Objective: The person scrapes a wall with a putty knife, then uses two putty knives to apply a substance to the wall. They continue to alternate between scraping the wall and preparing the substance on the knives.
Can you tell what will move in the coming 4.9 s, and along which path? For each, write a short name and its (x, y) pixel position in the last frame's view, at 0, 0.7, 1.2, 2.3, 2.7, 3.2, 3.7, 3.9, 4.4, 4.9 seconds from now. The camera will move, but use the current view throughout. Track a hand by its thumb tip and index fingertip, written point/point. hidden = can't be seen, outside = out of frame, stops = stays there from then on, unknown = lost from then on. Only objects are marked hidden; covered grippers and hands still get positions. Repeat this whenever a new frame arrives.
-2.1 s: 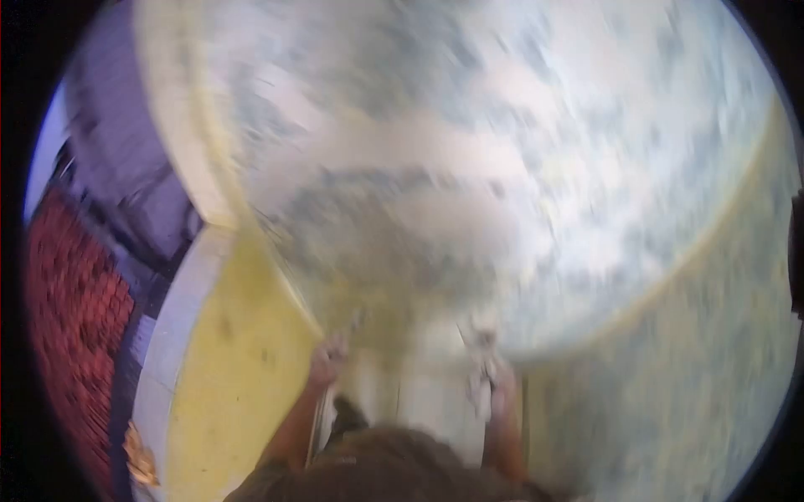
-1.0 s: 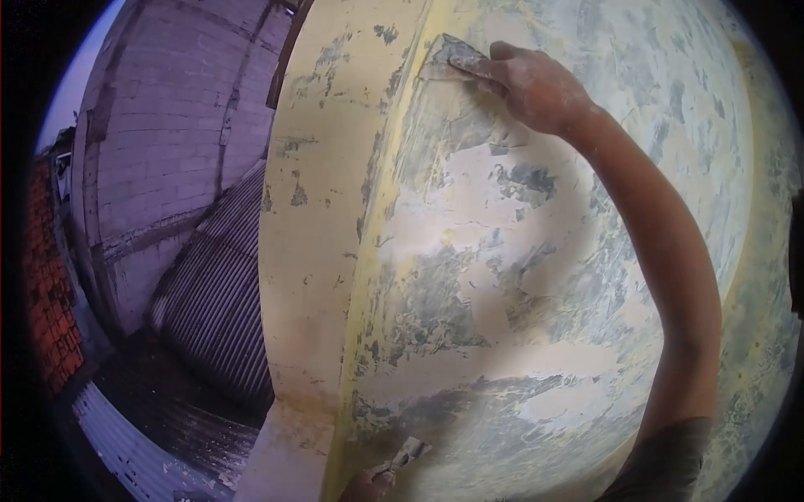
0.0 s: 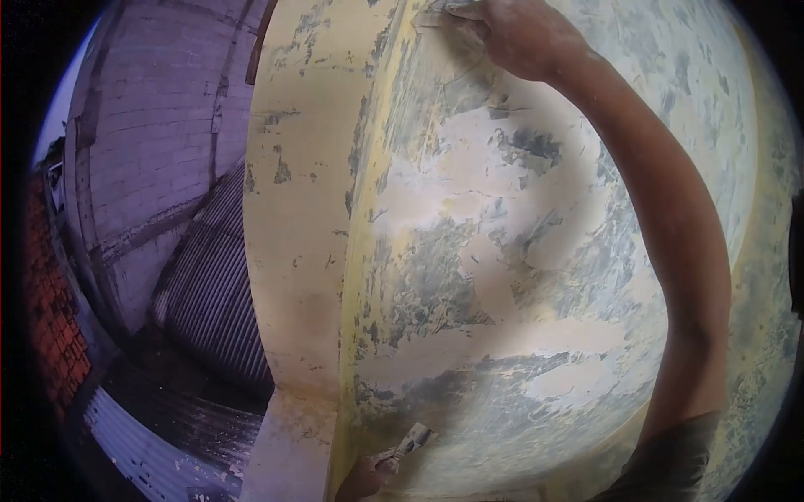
putty knife: (460, 11) (494, 28) (499, 122) (520, 58) (464, 162) (474, 116) (475, 107) (455, 157) (457, 125) (500, 117)
right hand: (485, 23)/(493, 21) (534, 39)/(488, 22) (507, 150)/(503, 142) (508, 59)/(510, 62) (454, 178)/(462, 172) (462, 134)/(473, 139) (464, 128)/(473, 116) (447, 186)/(456, 168) (446, 151)/(455, 144) (490, 129)/(500, 118)

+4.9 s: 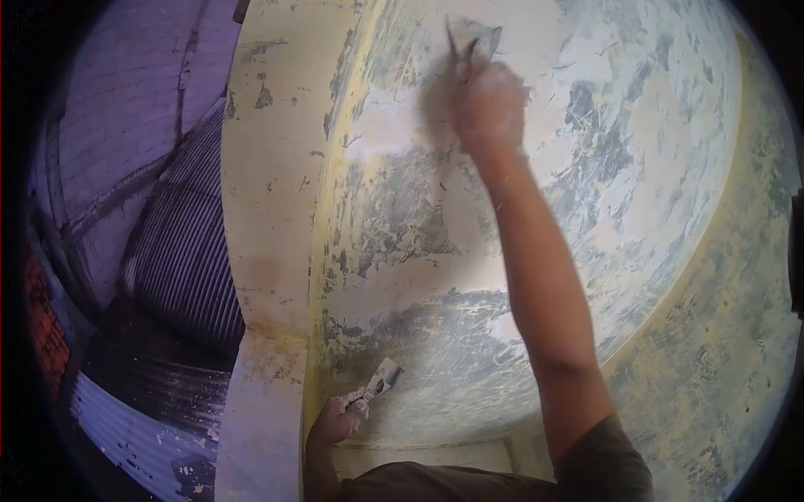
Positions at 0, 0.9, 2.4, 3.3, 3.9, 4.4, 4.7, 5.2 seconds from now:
putty knife: (476, 56) (446, 74) (436, 81) (451, 225) (522, 394) (561, 433) (549, 459) (582, 449)
putty knife: (373, 388) (368, 385) (369, 386) (364, 383) (490, 410) (545, 438) (547, 427) (560, 423)
left hand: (364, 405)/(371, 396) (359, 397)/(367, 393) (360, 398)/(367, 392) (360, 397)/(365, 391) (488, 418)/(488, 413) (547, 440)/(539, 439) (549, 437)/(543, 435) (557, 434)/(555, 428)
right hand: (466, 66)/(476, 59) (432, 93)/(439, 92) (420, 101)/(430, 99) (454, 245)/(461, 208) (524, 409)/(529, 392) (556, 448)/(565, 431) (550, 468)/(552, 457) (588, 450)/(579, 449)

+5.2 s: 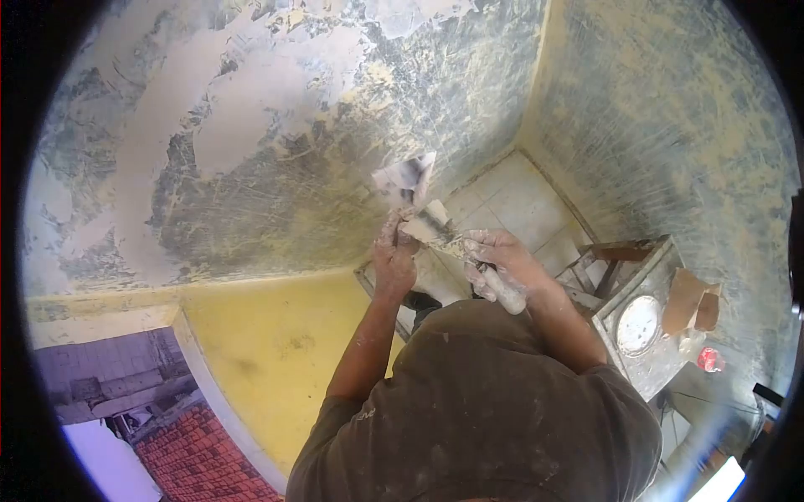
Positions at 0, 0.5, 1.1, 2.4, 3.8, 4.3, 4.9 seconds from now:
putty knife: (459, 246) (464, 270) (472, 288) (478, 214) hidden hidden hidden
putty knife: (407, 198) (406, 250) (379, 267) (429, 251) (263, 271) (229, 268) (224, 265)
left hand: (401, 226)/(404, 210) (401, 260)/(414, 245) (355, 275)/(380, 264) (427, 273)/(427, 267) (279, 284)/(280, 276) (234, 288)/(229, 276) (220, 269)/(215, 259)
right hand: (472, 248)/(455, 244) (476, 261)/(456, 267) (492, 286)/(469, 287) (493, 217)/(477, 220) unknown

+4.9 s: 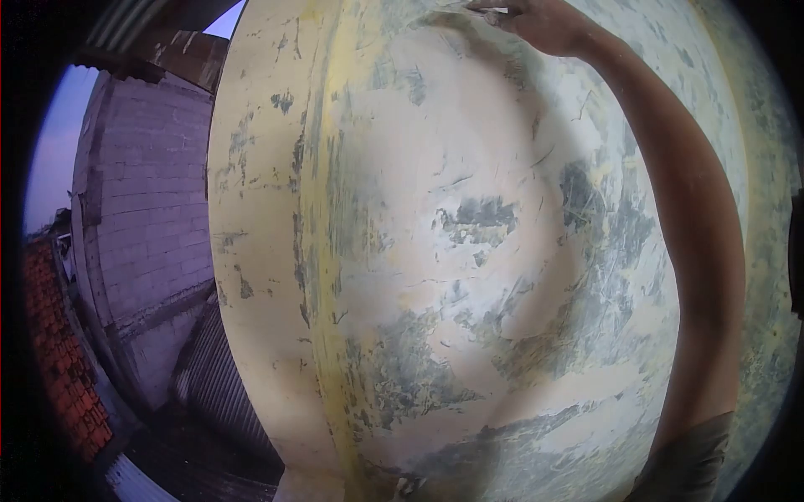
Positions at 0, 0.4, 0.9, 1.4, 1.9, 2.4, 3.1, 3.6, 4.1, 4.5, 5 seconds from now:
putty knife: (492, 8) (481, 32) (506, 15) (499, 43) (459, 19) hidden hidden (487, 70) (423, 107) (460, 36) (500, 31)
putty knife: (404, 491) (406, 488) (421, 494) (412, 501) outside (417, 498) (421, 498) (408, 495) (413, 497) (419, 497) (412, 496)
left hand: (398, 490)/(397, 478) (411, 483)/(409, 473) (409, 489)/(407, 478) (400, 498)/(400, 488) (397, 499)/(397, 489) outside/(403, 499) outside outside outside/(400, 500) outside outside/(401, 498)
right hand: (495, 17)/(475, 6) (491, 41)/(495, 41) (516, 14)/(514, 15) (521, 57)/(539, 56) (478, 29)/(494, 29) (492, 19)/(500, 15) (510, 22)/(511, 23) (501, 88)/(500, 88) (430, 130)/(431, 120) (455, 51)/(467, 46) (502, 37)/(508, 37)

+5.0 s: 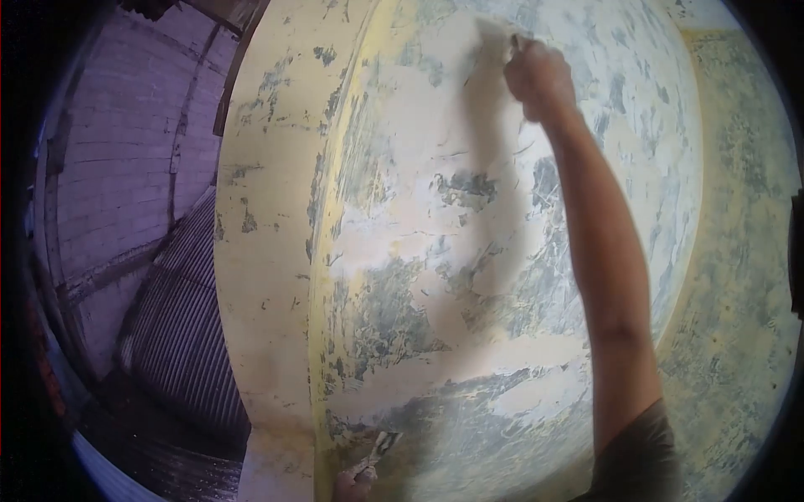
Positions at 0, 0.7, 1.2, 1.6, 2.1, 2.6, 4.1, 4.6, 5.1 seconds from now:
putty knife: (518, 46) (491, 30) (466, 40) (411, 77) (480, 48) (488, 38) (570, 480) outside outside
putty knife: (377, 456) (380, 456) (368, 453) (361, 451) (366, 454) (368, 453) (564, 468) (587, 480) (588, 498)
left hand: (369, 473)/(365, 459) (375, 472)/(348, 466) (366, 472)/(359, 452) (348, 472)/(344, 459) (353, 470)/(343, 464) (346, 470)/(320, 457) (567, 478)/(565, 478) (587, 487)/(588, 489) outside/(591, 495)
right hand: (520, 52)/(521, 52) (491, 38)/(495, 41) (463, 59)/(474, 52) (417, 97)/(421, 86) (472, 66)/(479, 63) (490, 57)/(485, 50) (574, 490)/(570, 477) outside (623, 501)/outside

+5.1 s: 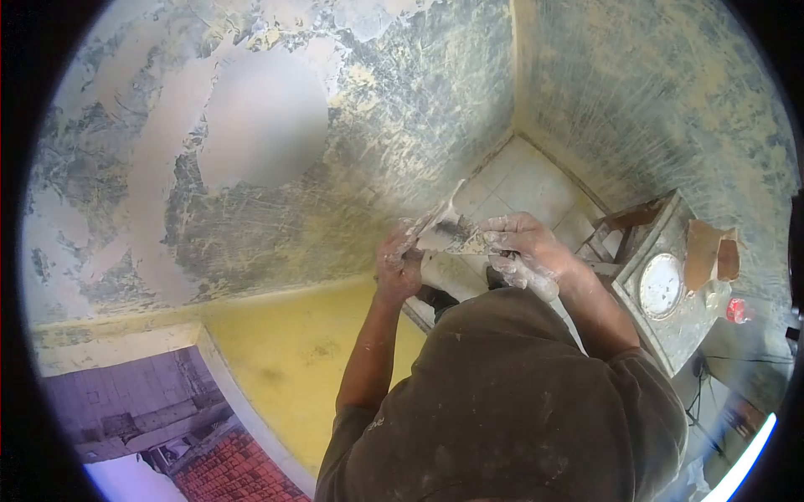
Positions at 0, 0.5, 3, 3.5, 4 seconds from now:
putty knife: (475, 242) (456, 250) hidden hidden hidden
putty knife: (420, 230) (387, 247) hidden (252, 275) (247, 278)
left hand: (423, 242)/(426, 221) (373, 258)/(385, 243) unknown
right hand: (492, 238)/(474, 235) (473, 246)/(455, 248) unknown

